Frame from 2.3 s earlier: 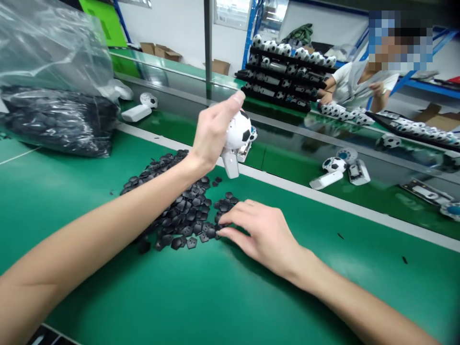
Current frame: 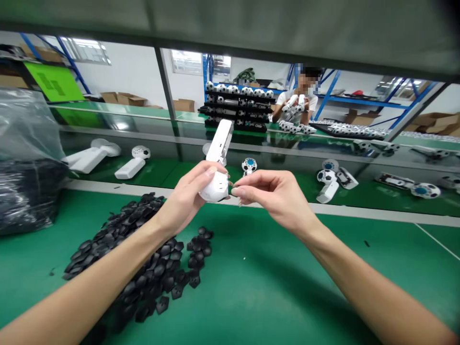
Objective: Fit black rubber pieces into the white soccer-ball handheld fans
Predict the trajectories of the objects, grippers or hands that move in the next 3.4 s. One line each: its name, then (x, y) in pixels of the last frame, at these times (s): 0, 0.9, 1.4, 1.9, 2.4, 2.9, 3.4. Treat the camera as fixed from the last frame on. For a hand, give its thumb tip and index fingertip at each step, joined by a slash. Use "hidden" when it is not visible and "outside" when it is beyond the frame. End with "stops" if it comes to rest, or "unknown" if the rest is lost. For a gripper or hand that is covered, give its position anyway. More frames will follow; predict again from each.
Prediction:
white soccer-ball handheld fan: (217, 165) (218, 165) (212, 161) (204, 154) (185, 149) (189, 149) (218, 164)
black pentagon rubber piece: (232, 186) (225, 195) (217, 184) (210, 175) hidden hidden hidden
black pentagon rubber piece: hidden hidden hidden (206, 236) (218, 231) (216, 229) (225, 198)
left hand: (218, 167)/(225, 175) (247, 196)/(229, 187) (233, 186)/(221, 180) (227, 177)/(219, 153) (202, 161)/(197, 149) (195, 145)/(204, 158) (218, 176)/(216, 164)
right hand: (230, 193)/(235, 190) (233, 198)/(223, 188) (226, 210)/(225, 214) (208, 239)/(210, 236) (224, 232)/(219, 238) (229, 228)/(218, 235) (232, 197)/(226, 202)

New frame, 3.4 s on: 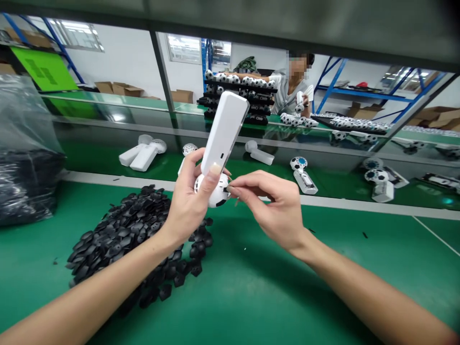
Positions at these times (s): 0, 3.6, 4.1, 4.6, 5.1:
white soccer-ball handheld fan: (219, 153) (286, 182) stops
white soccer-ball handheld fan: hidden (209, 157) (161, 161) (168, 156) (185, 170)
left hand: (219, 167)/(216, 155) (220, 142)/(217, 149) (155, 110)/(173, 150) (169, 121)/(180, 138) (198, 161)/(181, 150)

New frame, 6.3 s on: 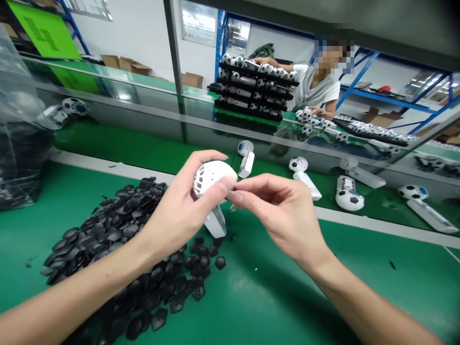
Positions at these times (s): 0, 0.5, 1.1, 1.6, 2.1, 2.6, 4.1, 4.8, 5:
white soccer-ball handheld fan: (214, 195) (210, 194) (196, 179) (196, 180) (211, 207) (227, 240) (228, 245) (230, 250) (229, 250)
black pentagon rubber piece: (233, 189) (220, 190) (202, 168) (204, 169) hidden hidden hidden hidden hidden
black pentagon rubber piece: hidden hidden (218, 265) (215, 254) (220, 228) (228, 216) (231, 228) stops
left hand: (238, 176)/(226, 164) (239, 193)/(220, 167) (221, 170)/(205, 150) (220, 170)/(201, 156) (229, 159)/(213, 166) (237, 183)/(225, 199) (253, 189)/(234, 204) stops
right hand: (227, 195)/(231, 192) (245, 196)/(236, 184) (223, 263)/(223, 266) (238, 272)/(223, 277) (230, 227)/(225, 236) (231, 220)/(225, 223) (237, 228)/(243, 225) (230, 228)/(247, 232) (229, 229)/(251, 234)

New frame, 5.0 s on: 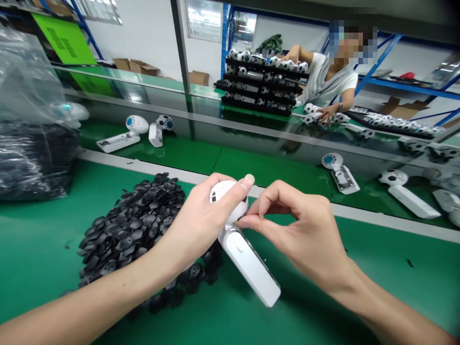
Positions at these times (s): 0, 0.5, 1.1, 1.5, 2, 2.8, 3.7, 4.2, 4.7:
white soccer-ball handheld fan: (239, 238) (238, 247) (186, 149) (203, 168) (206, 169) (201, 179) (224, 232) (218, 239) (210, 248)
black pentagon rubber piece: hidden hidden (229, 224) (227, 222) (234, 218) (247, 209) hidden hidden hidden
left hand: (260, 182)/(244, 197) (266, 184)/(245, 200) (208, 119)/(191, 119) (229, 152)/(213, 147) (229, 160)/(218, 151) (206, 145)/(211, 163) (245, 246)/(241, 224) unknown
right hand: (239, 219)/(260, 223) (234, 218)/(256, 210) (237, 222)/(234, 220) (230, 220)/(232, 224) (247, 218)/(242, 229) (249, 207)/(252, 213) unknown

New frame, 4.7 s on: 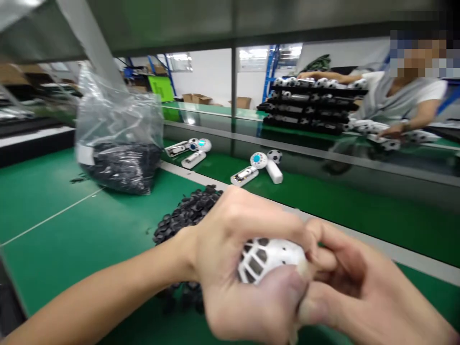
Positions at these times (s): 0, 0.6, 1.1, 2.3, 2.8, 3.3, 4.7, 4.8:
white soccer-ball handheld fan: (272, 263) (285, 266) (284, 260) (259, 184) (251, 188) hidden (291, 171) (291, 173)
black pentagon rubber piece: hidden hidden (301, 276) (262, 184) (255, 179) hidden hidden hidden
black pentagon rubber piece: hidden hidden hidden (274, 254) (271, 256) (267, 242) (297, 211) (293, 211)
left hand: (306, 276)/(313, 289) (340, 287)/(321, 298) (330, 279)/(314, 270) (264, 147)/(267, 166) (256, 149)/(251, 164) unknown
right hand: (275, 330)/(309, 281) (313, 305)/(320, 277) (280, 329)/(315, 269) (275, 248)/(277, 247) (277, 261)/(273, 258) (279, 251)/(276, 259) (296, 209)/(297, 217) (295, 212)/(294, 220)

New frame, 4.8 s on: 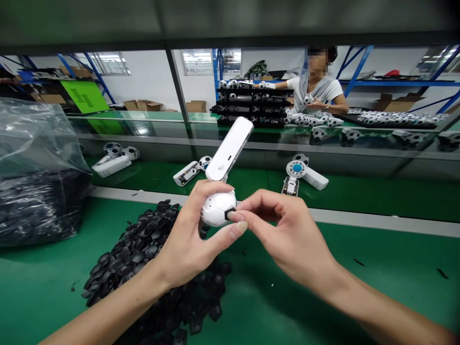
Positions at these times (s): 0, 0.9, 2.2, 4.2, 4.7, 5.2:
white soccer-ball handheld fan: (224, 176) (206, 168) (191, 166) (252, 224) (253, 219) (195, 170)
left hand: (240, 222)/(232, 196) (217, 185)/(214, 180) (187, 166)/(194, 169) (244, 235)/(235, 210) (253, 234)/(241, 215) (209, 178)/(207, 176)
right hand: (231, 214)/(233, 222) (222, 244)/(218, 241) (235, 234)/(218, 244) unknown

